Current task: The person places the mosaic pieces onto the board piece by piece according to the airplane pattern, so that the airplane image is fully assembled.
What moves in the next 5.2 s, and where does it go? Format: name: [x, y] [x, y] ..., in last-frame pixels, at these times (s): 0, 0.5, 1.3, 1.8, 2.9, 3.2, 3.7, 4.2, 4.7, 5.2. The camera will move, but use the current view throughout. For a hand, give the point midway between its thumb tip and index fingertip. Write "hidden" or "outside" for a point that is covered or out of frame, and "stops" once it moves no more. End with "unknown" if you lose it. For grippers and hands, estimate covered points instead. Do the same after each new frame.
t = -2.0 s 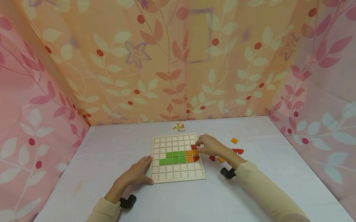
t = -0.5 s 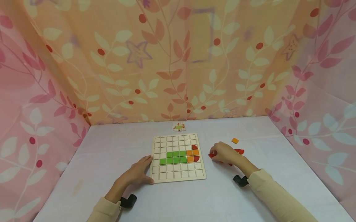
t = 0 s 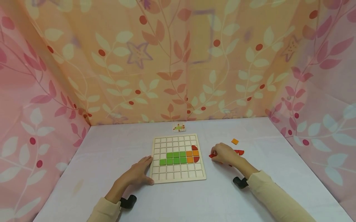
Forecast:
red quarter-circle mosaic piece: [212, 155] [211, 154] [198, 146] [184, 147] [163, 153] stops
right hand: [211, 159] [210, 157] [196, 150] [183, 150] [162, 156] [161, 158] [161, 158] [172, 153] [200, 150] [218, 155]

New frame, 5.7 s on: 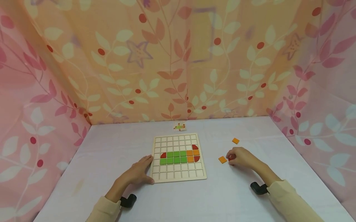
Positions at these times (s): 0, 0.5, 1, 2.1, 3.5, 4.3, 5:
red quarter-circle mosaic piece: [230, 158] [233, 161] [236, 161] [235, 161] [197, 145] [171, 150] [160, 155]
right hand: [227, 162] [234, 163] [235, 165] [235, 164] [195, 148] [170, 152] [160, 158]

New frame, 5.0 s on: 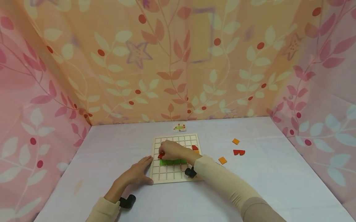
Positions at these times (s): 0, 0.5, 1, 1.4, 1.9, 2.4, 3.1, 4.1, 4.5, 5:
red quarter-circle mosaic piece: [160, 156] [159, 158] [156, 162] stops
right hand: [160, 158] [159, 159] [155, 164] [155, 165] [158, 160] [160, 156] [178, 148] [214, 138] [227, 137] [234, 141]

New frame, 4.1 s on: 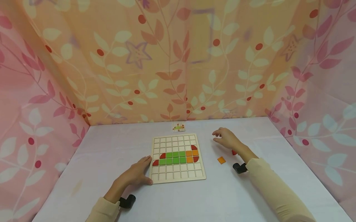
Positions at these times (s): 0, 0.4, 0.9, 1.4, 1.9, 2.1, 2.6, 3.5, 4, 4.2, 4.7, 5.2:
orange square mosaic piece: hidden hidden [233, 141] [233, 141] [233, 141] [233, 141] [233, 141] [228, 137] [215, 136] [208, 136] [194, 137] [183, 141]
right hand: [213, 138] [226, 137] [233, 141] [234, 142] [233, 142] [233, 142] [234, 143] [227, 139] [213, 137] [207, 137] [192, 139] [181, 143]

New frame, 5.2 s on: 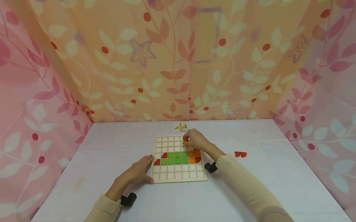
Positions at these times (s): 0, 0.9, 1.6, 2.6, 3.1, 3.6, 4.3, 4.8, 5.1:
orange square mosaic piece: [185, 141] [177, 148] stops
right hand: [183, 143] [174, 150] [179, 147] [219, 145] [236, 151] [243, 156] stops

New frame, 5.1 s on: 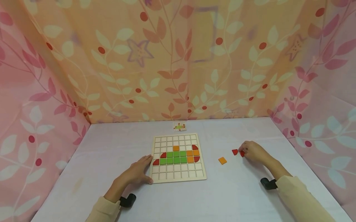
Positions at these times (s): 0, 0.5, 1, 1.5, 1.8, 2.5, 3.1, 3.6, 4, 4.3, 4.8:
red quarter-circle mosaic piece: [243, 154] [245, 153] [244, 153] [241, 150] [233, 147] [214, 139] [203, 135] [193, 136] [186, 138] [180, 139] [176, 141]
right hand: [242, 154] [244, 157] [243, 156] [240, 153] [232, 149] [213, 141] [202, 137] [192, 138] [185, 140] [179, 141] [174, 143]

